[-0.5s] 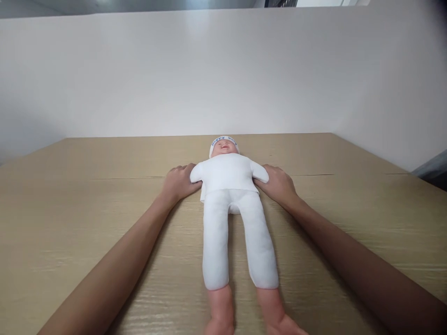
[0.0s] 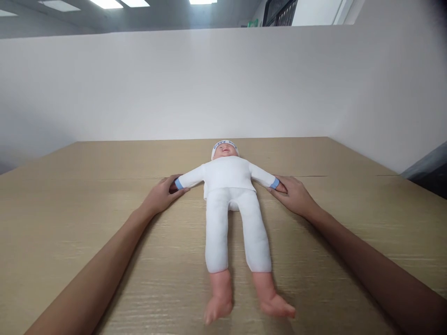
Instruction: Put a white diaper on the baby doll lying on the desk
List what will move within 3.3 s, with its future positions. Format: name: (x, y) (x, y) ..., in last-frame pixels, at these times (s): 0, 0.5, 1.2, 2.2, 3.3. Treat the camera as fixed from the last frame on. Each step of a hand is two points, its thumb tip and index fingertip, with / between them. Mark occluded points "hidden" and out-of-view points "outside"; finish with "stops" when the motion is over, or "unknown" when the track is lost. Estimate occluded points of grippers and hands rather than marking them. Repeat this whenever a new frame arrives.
left hand: (188, 189)/(184, 178) (184, 188)/(179, 177) (171, 183)/(169, 186) stops
right hand: (270, 188)/(268, 182) (273, 187)/(271, 177) (287, 182)/(281, 180) stops

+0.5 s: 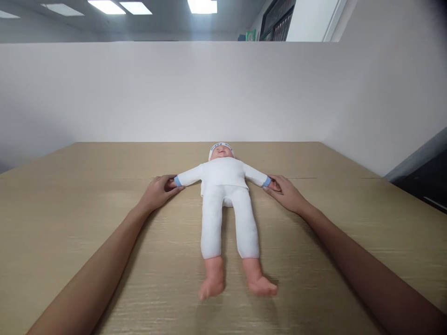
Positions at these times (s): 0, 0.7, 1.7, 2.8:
left hand: (182, 187)/(178, 177) (171, 182)/(168, 185) stops
right hand: (266, 188)/(265, 178) (280, 183)/(274, 182) stops

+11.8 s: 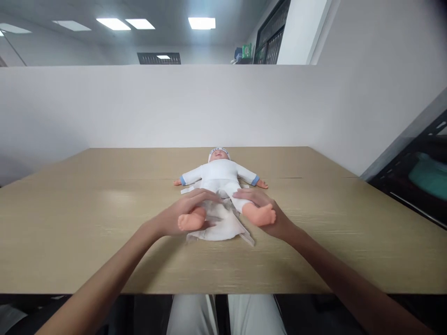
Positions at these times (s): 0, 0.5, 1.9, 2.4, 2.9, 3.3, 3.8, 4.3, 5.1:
white diaper with orange print: (219, 220) (219, 220) (217, 185) (217, 184) (218, 191) (221, 193) (218, 193) stops
left hand: (214, 224)/(222, 204) (184, 232)/(207, 223) (212, 166)/(208, 171) (211, 166)/(211, 173) (209, 171)/(207, 174) (226, 164)/(227, 164) (242, 186)/(237, 182) (239, 189)/(238, 182) (236, 187)/(238, 172)
right hand: (248, 210)/(232, 199) (255, 219)/(240, 223) (229, 169)/(226, 173) (228, 169)/(231, 168) (243, 190)/(243, 184) (244, 189)/(247, 191) (243, 193)/(250, 196) (246, 185)/(252, 193) (232, 176)/(232, 180)

